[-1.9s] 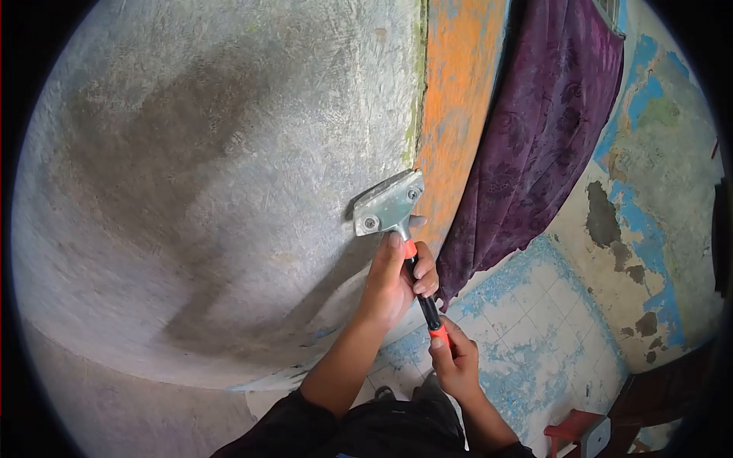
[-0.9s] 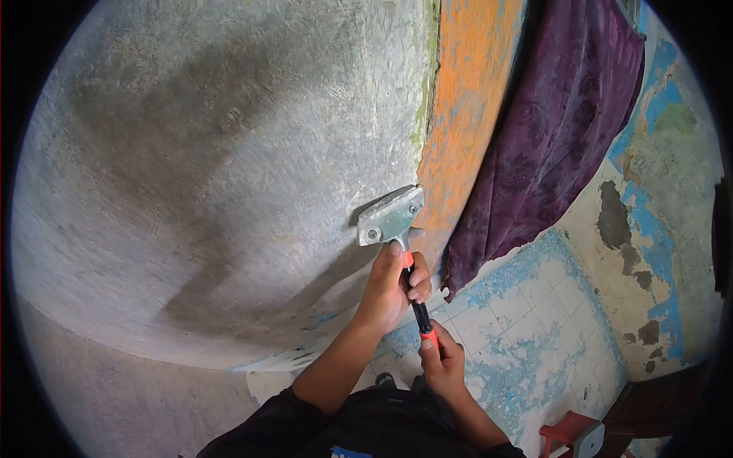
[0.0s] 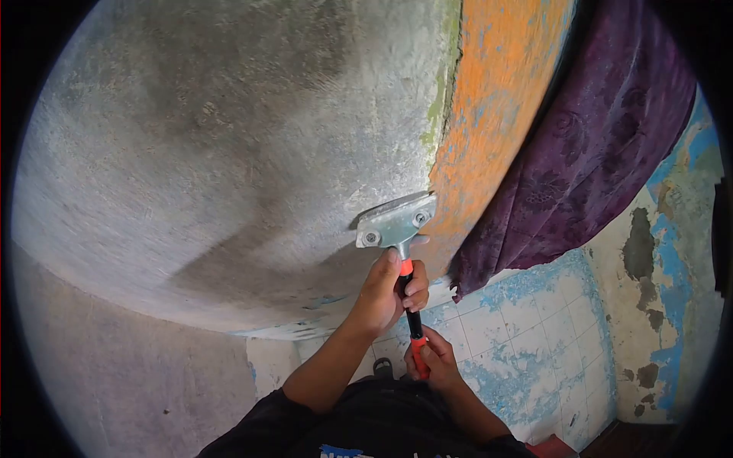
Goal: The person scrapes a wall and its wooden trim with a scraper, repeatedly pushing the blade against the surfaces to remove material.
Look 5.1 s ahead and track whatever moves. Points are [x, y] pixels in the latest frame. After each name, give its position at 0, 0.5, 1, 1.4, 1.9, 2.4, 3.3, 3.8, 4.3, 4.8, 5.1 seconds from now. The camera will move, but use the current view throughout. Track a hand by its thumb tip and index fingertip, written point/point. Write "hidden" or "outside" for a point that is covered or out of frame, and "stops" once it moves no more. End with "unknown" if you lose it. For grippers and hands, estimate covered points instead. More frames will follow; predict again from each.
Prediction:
metal scraper with black and orange handle: [405, 267] [409, 260] [412, 258] [414, 256] [415, 245] [414, 240] [417, 242] [421, 224] [409, 230] [411, 248] [418, 241]
left hand: [388, 250]/[426, 240] [399, 244]/[433, 227] [402, 243]/[438, 232] [405, 239]/[438, 228] [401, 227]/[442, 240] [400, 224]/[434, 229] [402, 214]/[435, 254] [403, 203]/[443, 238] [394, 205]/[439, 196] [392, 223]/[438, 217] [396, 213]/[440, 204]
right hand: [423, 348]/[413, 323] [435, 338]/[419, 317] [442, 329]/[422, 312] [444, 324]/[428, 305] [446, 320]/[428, 302] [445, 319]/[426, 302] [456, 327]/[432, 320] [460, 321]/[434, 303] [445, 328]/[424, 307] [439, 342]/[418, 326] [446, 343]/[420, 324]

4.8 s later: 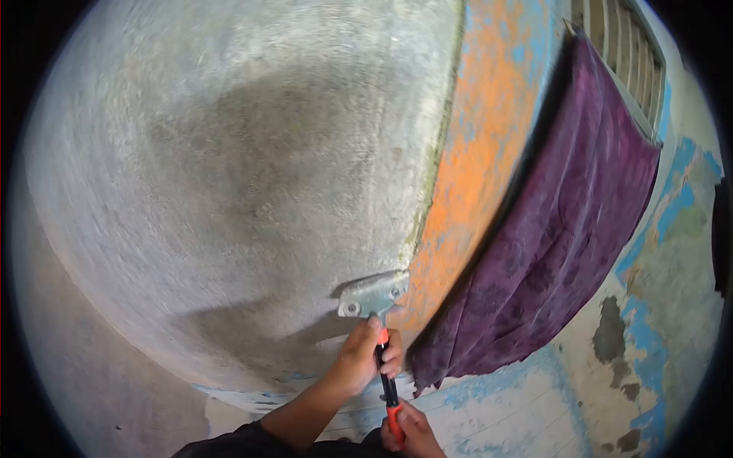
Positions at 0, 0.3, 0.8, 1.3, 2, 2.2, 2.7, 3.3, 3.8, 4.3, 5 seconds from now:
metal scraper with black and orange handle: [383, 337] [388, 331] [379, 338] [381, 340] [391, 328] [391, 329] [390, 332] [386, 333] [391, 326] [389, 329] [395, 322]
left hand: [372, 315]/[405, 315] [376, 308]/[407, 305] [365, 317]/[400, 310] [368, 314]/[394, 338] [373, 304]/[408, 306] [373, 303]/[408, 304] [373, 307]/[407, 304] [374, 309]/[395, 335] [374, 302]/[410, 295] [374, 307]/[408, 298] [381, 300]/[414, 291]
right hand: [399, 412]/[382, 400] [405, 410]/[384, 398] [399, 410]/[388, 426] [397, 412]/[388, 428] [404, 408]/[383, 394] [401, 408]/[380, 395] [402, 406]/[383, 394] [399, 408]/[375, 409] [407, 405]/[381, 393] stops

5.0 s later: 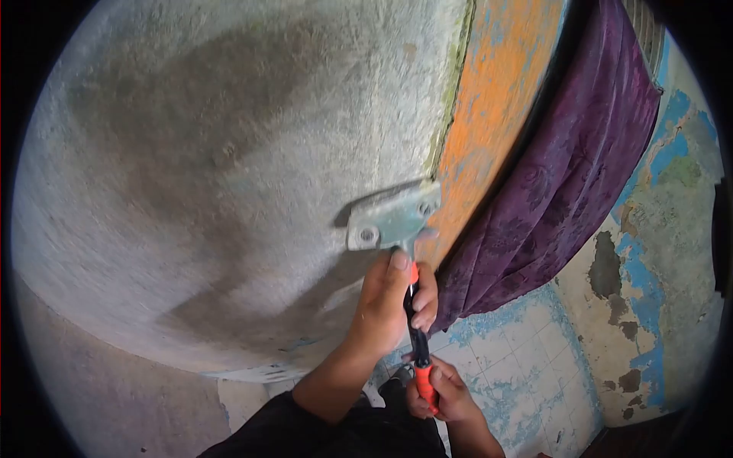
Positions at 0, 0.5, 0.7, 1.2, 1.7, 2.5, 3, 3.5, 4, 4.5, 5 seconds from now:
metal scraper with black and orange handle: [412, 275] [415, 276] [426, 253] [415, 257] [414, 264] [428, 213] [441, 191] [475, 226] [499, 186] [496, 187] [506, 187]
left hand: [398, 252]/[434, 235] [401, 248]/[437, 233] [412, 222]/[451, 210] [399, 231]/[437, 214] [400, 237]/[436, 223] [423, 176]/[450, 213] [453, 152]/[465, 162] [480, 198]/[487, 187] [504, 149]/[522, 148] [501, 140]/[523, 149] [509, 136]/[534, 150]
right hand: [440, 367]/[403, 357] [444, 368]/[405, 360] [452, 358]/[412, 348] [443, 363]/[404, 351] [442, 360]/[402, 350] [472, 323]/[436, 321] [485, 315]/[441, 314] [518, 328]/[474, 325] [524, 312]/[487, 292] [510, 324]/[478, 290] [505, 331]/[472, 295]

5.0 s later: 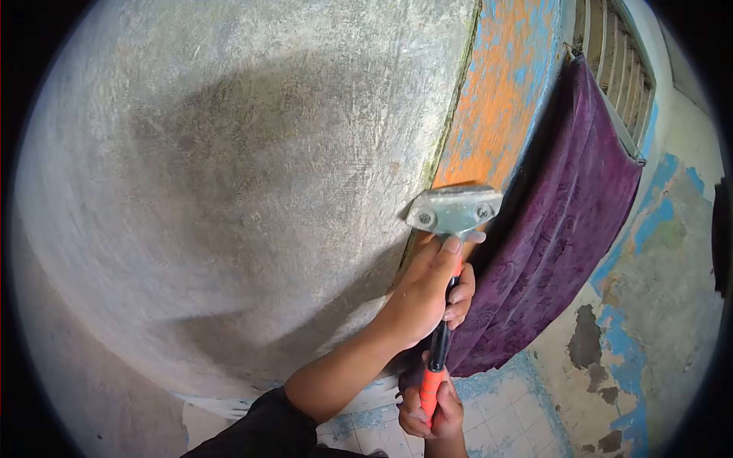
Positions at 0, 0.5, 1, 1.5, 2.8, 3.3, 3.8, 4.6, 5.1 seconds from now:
metal scraper with black and orange handle: [456, 270] [460, 265] [459, 257] [400, 343] [363, 352] stops
left hand: [453, 235]/[481, 242] [458, 221]/[488, 233] [460, 219]/[491, 223] [393, 325]/[416, 328] [366, 341]/[366, 352] [371, 342]/[374, 349] stops
right hand: [452, 384]/[426, 353] [447, 387]/[421, 358] [456, 376]/[416, 411] [406, 416]/[373, 427] [392, 399]/[376, 408] [391, 403]/[376, 418] [386, 404]/[370, 417] [381, 411]/[355, 422] [382, 403]/[359, 416]

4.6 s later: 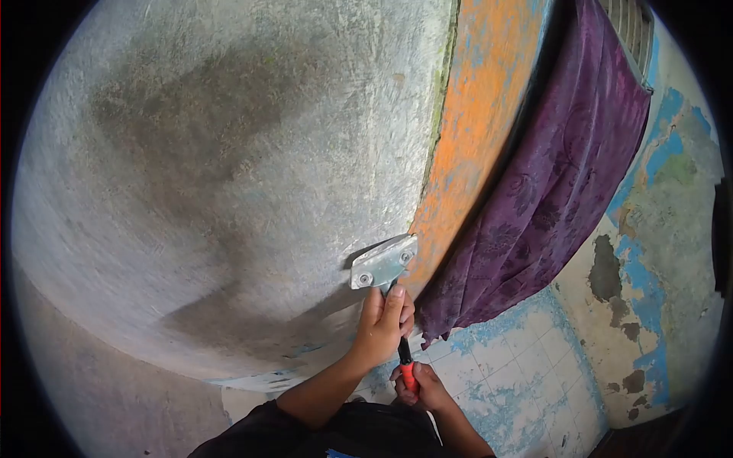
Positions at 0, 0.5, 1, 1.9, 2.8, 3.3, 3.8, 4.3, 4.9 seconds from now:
metal scraper with black and orange handle: [394, 301] [395, 301] [389, 303] [393, 297] [399, 301] [401, 298] [398, 287] [380, 309] [422, 277]
left hand: [398, 287]/[402, 297] [400, 284]/[404, 293] [393, 275]/[402, 311] [396, 271]/[406, 302] [399, 272]/[416, 303] [397, 271]/[413, 295] [397, 262]/[416, 273] [374, 294]/[395, 313] [416, 253]/[442, 256]
right hand: [418, 362]/[393, 378] [418, 354]/[396, 370] [415, 354]/[394, 374] [420, 349]/[402, 371] [432, 350]/[416, 370] [441, 359]/[418, 363] [431, 353]/[407, 352] [404, 373]/[387, 368] [434, 369]/[407, 349]

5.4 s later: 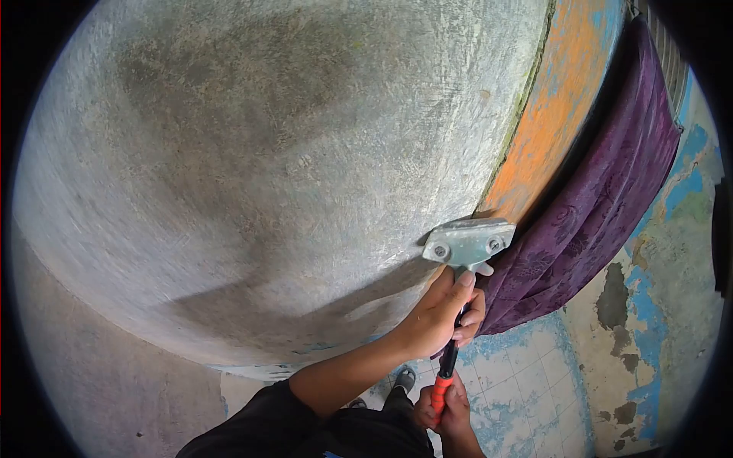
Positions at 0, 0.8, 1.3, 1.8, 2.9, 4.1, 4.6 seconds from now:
metal scraper with black and orange handle: [462, 294] [458, 297] [459, 297] [453, 299] [365, 339] [357, 328] [364, 323]
left hand: [468, 271]/[489, 275] [464, 277]/[485, 281] [467, 275]/[485, 281] [460, 278]/[481, 280] [349, 325]/[371, 355] [329, 312]/[353, 352] [333, 311]/[364, 348]
right hand: [459, 386]/[434, 365] [451, 388]/[429, 363] [451, 387]/[431, 360] [443, 389]/[422, 362] [392, 397]/[377, 396] [373, 393]/[354, 394] [398, 384]/[382, 386]

